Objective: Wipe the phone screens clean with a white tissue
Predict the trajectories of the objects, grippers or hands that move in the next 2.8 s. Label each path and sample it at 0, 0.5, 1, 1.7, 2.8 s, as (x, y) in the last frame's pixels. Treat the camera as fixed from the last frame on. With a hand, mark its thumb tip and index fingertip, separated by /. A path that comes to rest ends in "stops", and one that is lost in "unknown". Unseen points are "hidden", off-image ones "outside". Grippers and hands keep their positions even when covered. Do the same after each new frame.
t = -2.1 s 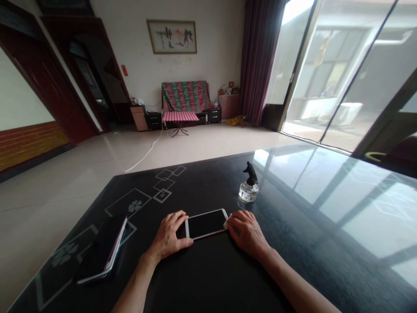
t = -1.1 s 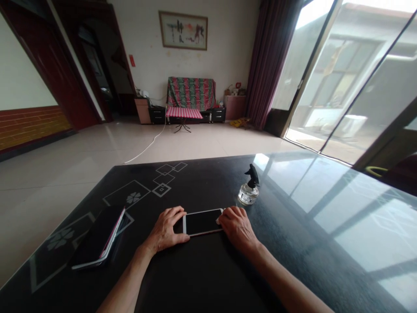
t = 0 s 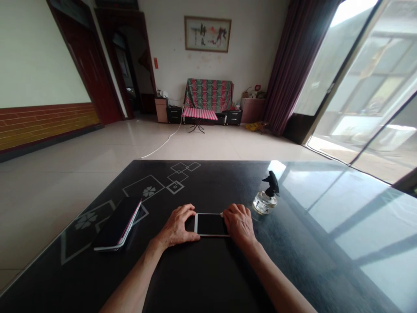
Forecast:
white tissue: (223, 215) (201, 217) (222, 216) hidden hidden
right hand: (225, 213)/(225, 219) (205, 215)/(205, 221) (224, 215)/(224, 221) (201, 214)/(202, 219) (199, 225)/(199, 229)

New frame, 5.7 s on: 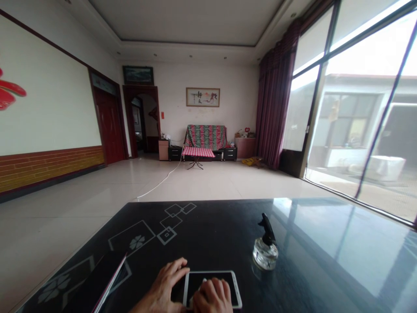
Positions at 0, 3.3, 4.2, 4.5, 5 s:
white tissue: hidden (226, 288) (222, 299) (213, 289) (207, 282)

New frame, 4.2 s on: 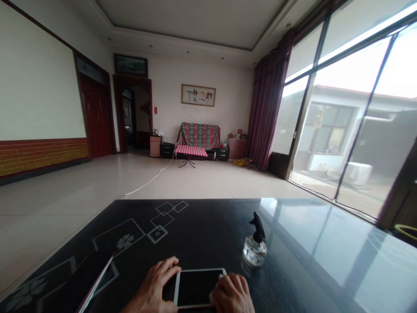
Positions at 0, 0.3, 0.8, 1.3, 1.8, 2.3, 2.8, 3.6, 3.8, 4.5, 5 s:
white tissue: (212, 296) (204, 286) (198, 279) (198, 298) (192, 274) (197, 282) (186, 272) (183, 284) (182, 275) hidden hidden
right hand: (213, 291)/(215, 296) (206, 284)/(206, 290) (200, 278)/(201, 284) (200, 293)/(201, 298) (195, 272)/(195, 278) (187, 294)/(192, 299) (191, 269)/(190, 277) (188, 281)/(185, 290) (186, 272)/(183, 279) (183, 299)/(178, 307) (183, 276)/(180, 281)

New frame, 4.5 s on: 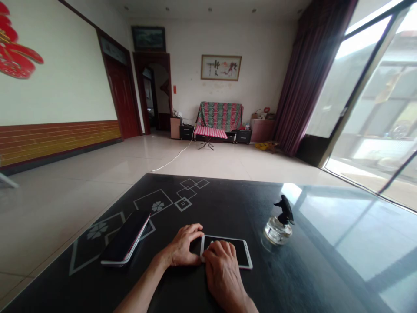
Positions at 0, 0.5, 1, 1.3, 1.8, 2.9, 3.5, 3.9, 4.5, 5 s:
white smartphone: (226, 251) (226, 251) (226, 250) (224, 251) (225, 253) (229, 254) (233, 256) (232, 257) (218, 268) (221, 268)
white tissue: hidden hidden (206, 246) (225, 238) (226, 237) (230, 236) (231, 236) (231, 237) (215, 241) (213, 234)
left hand: (197, 263)/(205, 237) (198, 263)/(206, 237) (198, 262)/(205, 237) (199, 264)/(206, 234) (203, 267)/(213, 237) (222, 280)/(222, 246) (215, 238)/(223, 234) (225, 225)/(233, 228) (208, 232)/(212, 234) (208, 232)/(213, 234)
right hand: (208, 257)/(204, 261) (207, 240)/(204, 243) (211, 244)/(208, 249) (229, 238)/(224, 239) (232, 239)/(227, 238) (236, 238)/(232, 236) (236, 238)/(232, 240) (237, 240)/(232, 240) (219, 241)/(217, 246) (218, 233)/(215, 236)

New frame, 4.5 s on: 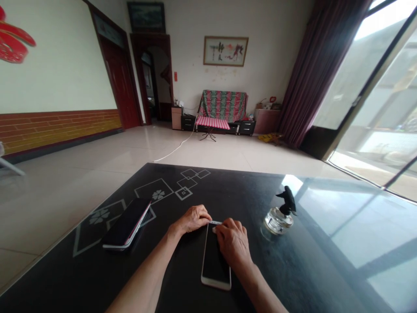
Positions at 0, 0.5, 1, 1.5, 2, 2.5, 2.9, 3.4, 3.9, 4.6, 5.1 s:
white tissue: (215, 230) (214, 222) (210, 227) (210, 226) (207, 243) (210, 226) (208, 250) (208, 226) (209, 250) (215, 234) (215, 240)
right hand: (219, 229)/(217, 234) (218, 222)/(215, 224) (212, 227)/(209, 230) (213, 225)/(209, 227) (212, 239)/(208, 245) (213, 227)/(209, 230) (212, 246)/(210, 254) (211, 226)/(209, 229) (214, 247)/(213, 255) (219, 233)/(215, 236) (220, 239)/(217, 245)

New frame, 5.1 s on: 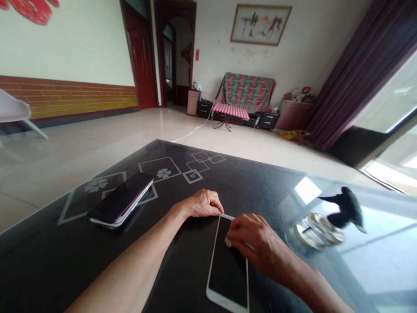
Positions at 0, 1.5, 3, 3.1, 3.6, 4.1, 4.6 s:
white tissue: (228, 241) (235, 242) (223, 221) (224, 218) (223, 242) (235, 240) (231, 244)
right hand: (235, 241)/(230, 247) (238, 239)/(241, 251) (228, 227)/(221, 228) (230, 223)/(224, 225) (231, 244)/(228, 254) (241, 244)/(232, 245) (239, 253)/(229, 252)

